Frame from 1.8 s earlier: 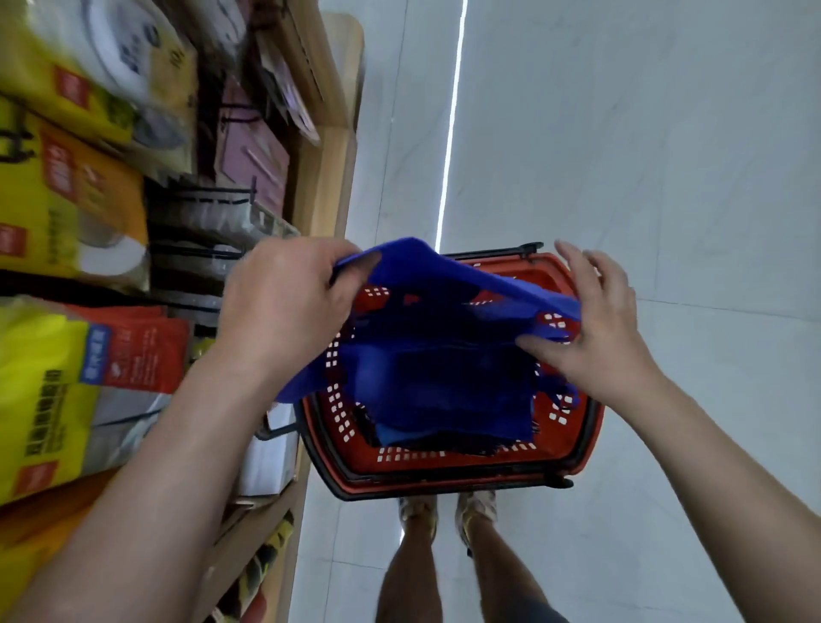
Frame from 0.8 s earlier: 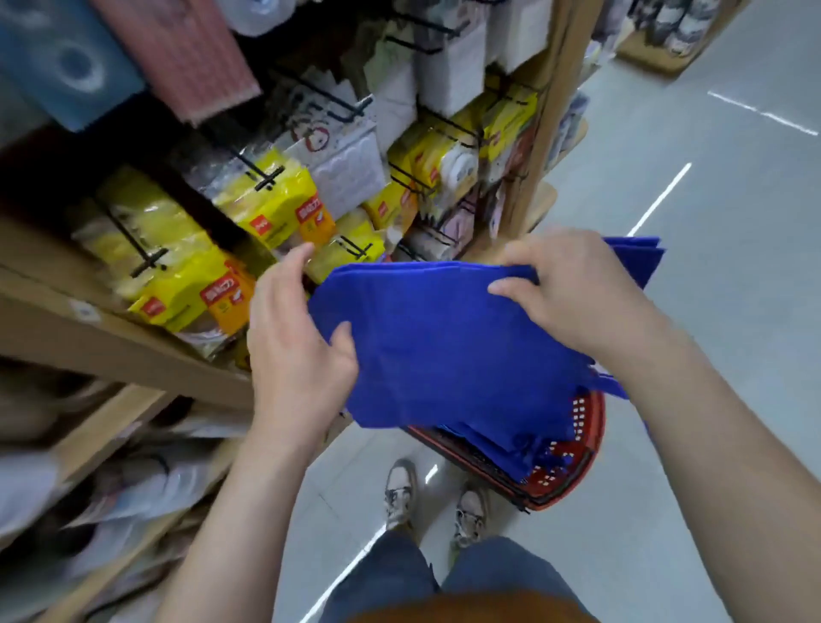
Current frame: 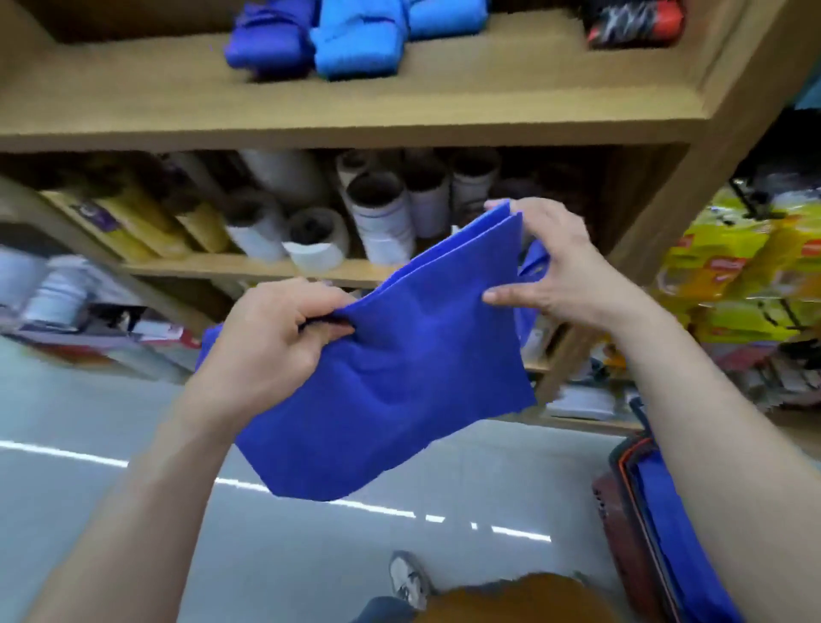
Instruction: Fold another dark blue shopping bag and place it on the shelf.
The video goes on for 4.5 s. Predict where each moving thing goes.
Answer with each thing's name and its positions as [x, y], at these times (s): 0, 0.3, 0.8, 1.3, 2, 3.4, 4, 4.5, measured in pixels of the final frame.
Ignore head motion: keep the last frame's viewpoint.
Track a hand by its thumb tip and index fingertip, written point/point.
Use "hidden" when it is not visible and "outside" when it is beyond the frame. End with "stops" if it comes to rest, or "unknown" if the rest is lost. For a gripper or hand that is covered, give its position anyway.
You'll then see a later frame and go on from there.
dark blue shopping bag: [398, 366] [185, 354] [36, 243] [35, 111] [98, 113] [64, 73] outside [81, 85]
left hand: [341, 325]/[366, 303] [100, 311]/[73, 268] outside outside [42, 87]/[8, 7] outside/[33, 130] outside outside
right hand: [477, 290]/[482, 215] [241, 264]/[248, 280] [51, 162]/[11, 79] [140, 48]/outside [100, 117]/[113, 88] [160, 111]/[157, 108] [73, 46]/[144, 68] [193, 65]/[204, 37]

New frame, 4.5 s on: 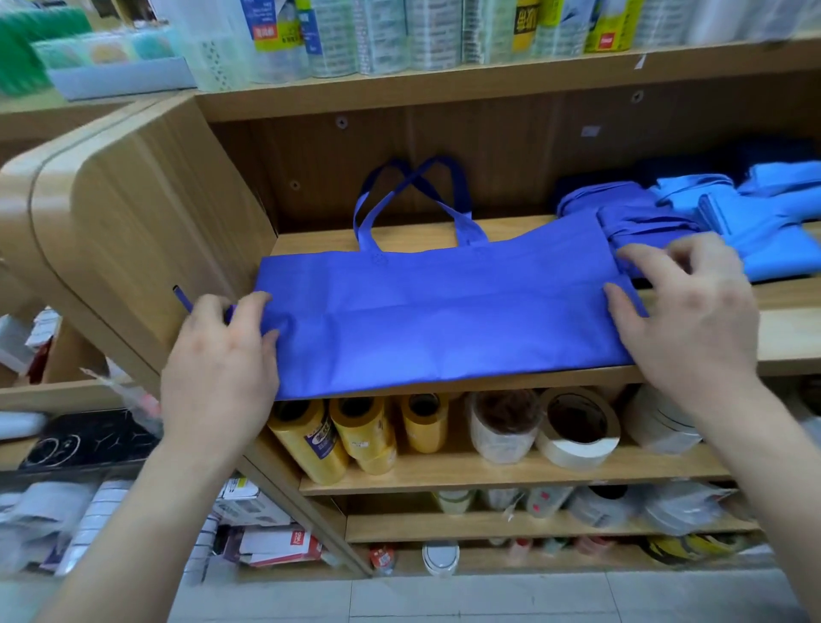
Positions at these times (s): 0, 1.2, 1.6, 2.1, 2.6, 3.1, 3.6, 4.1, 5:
dark blue shopping bag: [443, 308] [436, 301] [440, 304] [417, 374] [431, 264] [426, 280] [432, 320] [415, 286] [447, 306]
left hand: [262, 342]/[254, 302] [242, 342]/[246, 306] [413, 376]/[414, 312] [305, 443]/[397, 364] [417, 305]/[396, 325] [403, 327]/[429, 290] [383, 375]/[425, 344] [393, 283]/[377, 295] [436, 318]/[421, 292]
right hand: [616, 283]/[632, 253] [555, 265]/[566, 182] [522, 264]/[511, 199] [448, 340]/[428, 332] [464, 291]/[455, 263] [436, 304]/[428, 285] [421, 304]/[443, 221] [449, 215]/[417, 238] [422, 332]/[459, 299]

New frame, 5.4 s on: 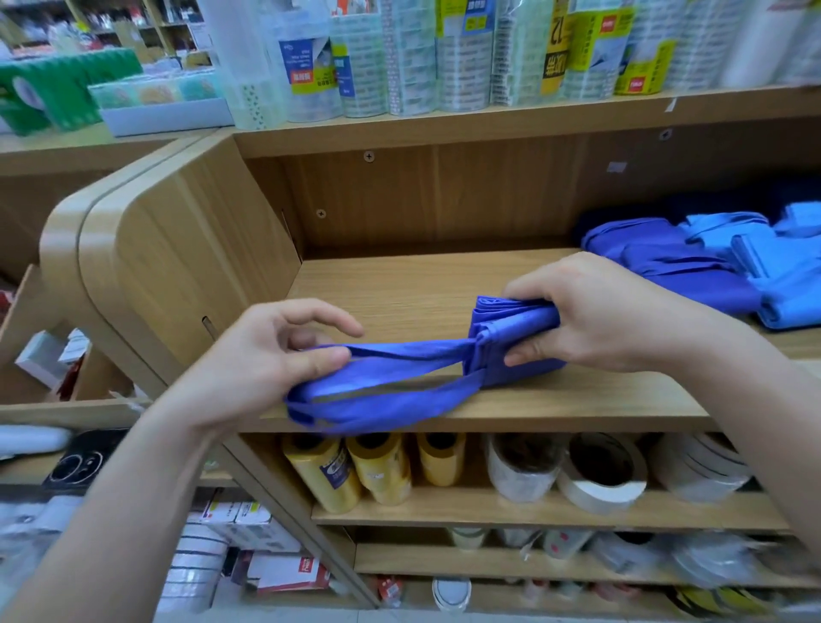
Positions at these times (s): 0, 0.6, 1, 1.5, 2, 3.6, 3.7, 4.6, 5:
dark blue shopping bag: [503, 342] [523, 335] [544, 324] [517, 322] [568, 366] [654, 393] [644, 387] [614, 332] [603, 324]
left hand: [352, 357]/[363, 337] [445, 443]/[434, 381] [396, 419]/[420, 418] [480, 291]/[461, 216] [408, 265]/[410, 237] unknown
right hand: [499, 361]/[536, 337] [506, 343]/[545, 323] [518, 329]/[542, 311] [519, 331]/[457, 271] [497, 305]/[490, 328] [622, 370]/[564, 247] [618, 389]/[554, 238] [597, 315]/[564, 285] [593, 313]/[618, 267]

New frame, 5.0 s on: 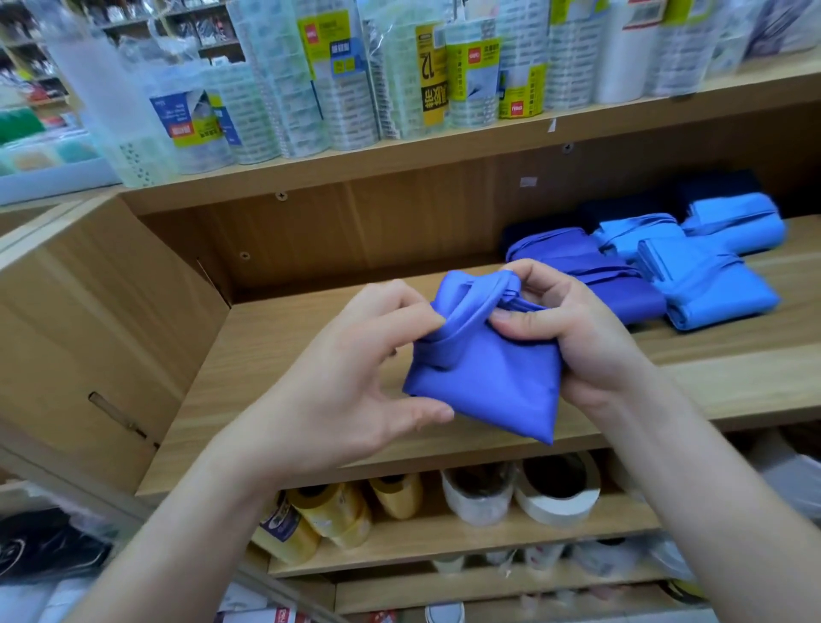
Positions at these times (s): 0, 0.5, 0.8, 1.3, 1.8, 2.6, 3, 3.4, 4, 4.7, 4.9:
dark blue shopping bag: [488, 360] [470, 350] [482, 343] [483, 303] [476, 272] [488, 250] [490, 276] [501, 338] [557, 342] [719, 352] [682, 349]
left hand: [458, 410]/[451, 350] [456, 397]/[440, 323] [464, 360]/[461, 300] [475, 334]/[459, 280] [445, 328]/[434, 296] [470, 298]/[459, 282] [489, 319]/[483, 330] [524, 374]/[494, 252] [494, 261]/[507, 298] [651, 387]/[652, 328] [642, 369]/[659, 304]
right hand: [480, 348]/[498, 299] [468, 322]/[487, 287] [498, 304]/[489, 289] [494, 290]/[494, 261] [488, 253]/[511, 232] [495, 248]/[546, 216] [511, 276]/[544, 221] [512, 278]/[474, 239] [531, 363]/[556, 282] [682, 422]/[747, 238] [716, 384]/[719, 322]

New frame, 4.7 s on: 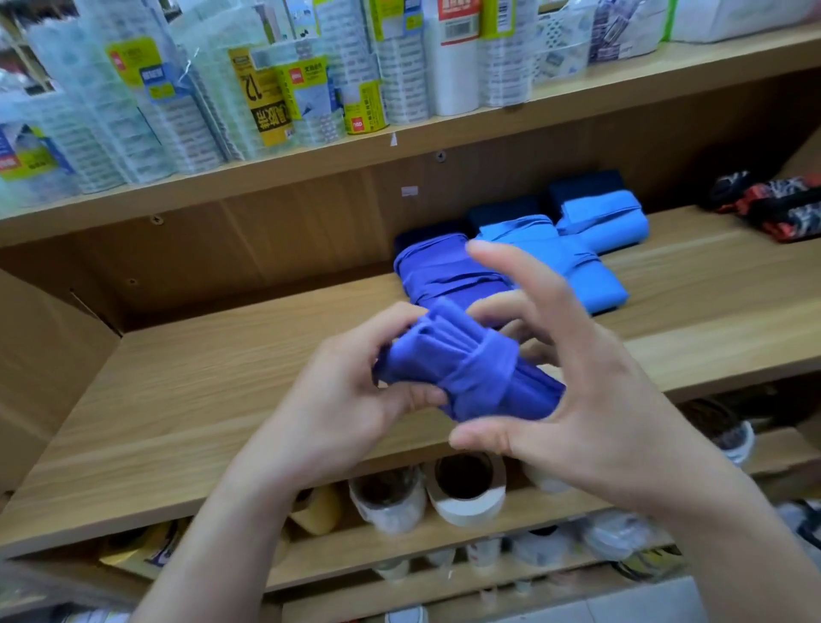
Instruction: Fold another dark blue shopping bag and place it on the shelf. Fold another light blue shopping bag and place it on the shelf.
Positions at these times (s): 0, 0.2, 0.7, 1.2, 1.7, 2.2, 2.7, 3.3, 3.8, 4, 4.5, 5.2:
dark blue shopping bag: [468, 366] [467, 360] [490, 371] [491, 368] [481, 370] stops
left hand: [458, 397]/[457, 339] [463, 378]/[466, 314] [463, 373]/[460, 336] [458, 358]/[451, 320] [462, 405]/[489, 397] outside outside outside outside outside outside outside
right hand: [453, 434]/[472, 256] [527, 387]/[513, 329] [531, 405]/[517, 362] [558, 379]/[554, 339] [786, 532]/[767, 509] outside unknown

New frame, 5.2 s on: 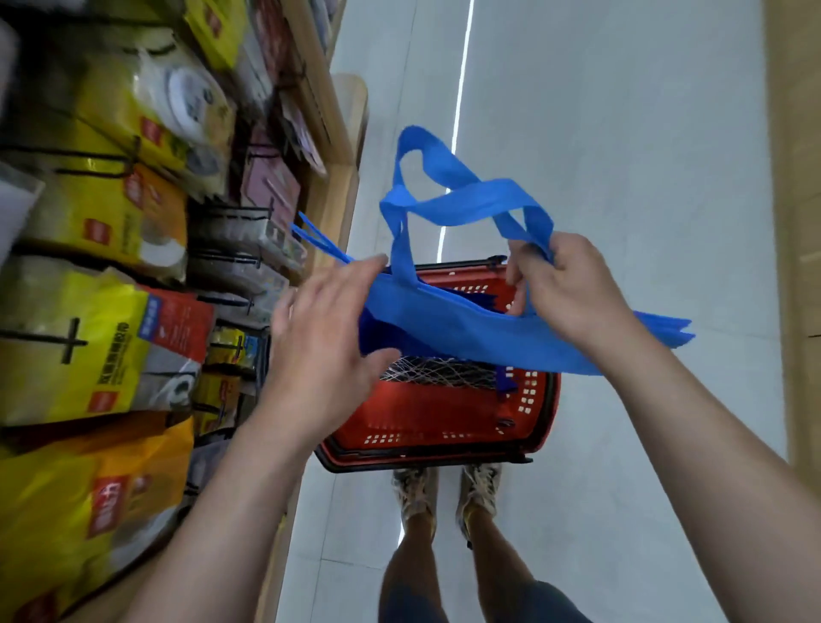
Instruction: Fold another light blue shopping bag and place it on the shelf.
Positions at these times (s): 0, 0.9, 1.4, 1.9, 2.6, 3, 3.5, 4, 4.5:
light blue shopping bag: [468, 328] [470, 470] hidden hidden hidden hidden hidden hidden hidden
left hand: [398, 355]/[376, 258] [468, 536]/[523, 417] unknown
right hand: [514, 244]/[509, 285] [557, 579]/[467, 359] unknown

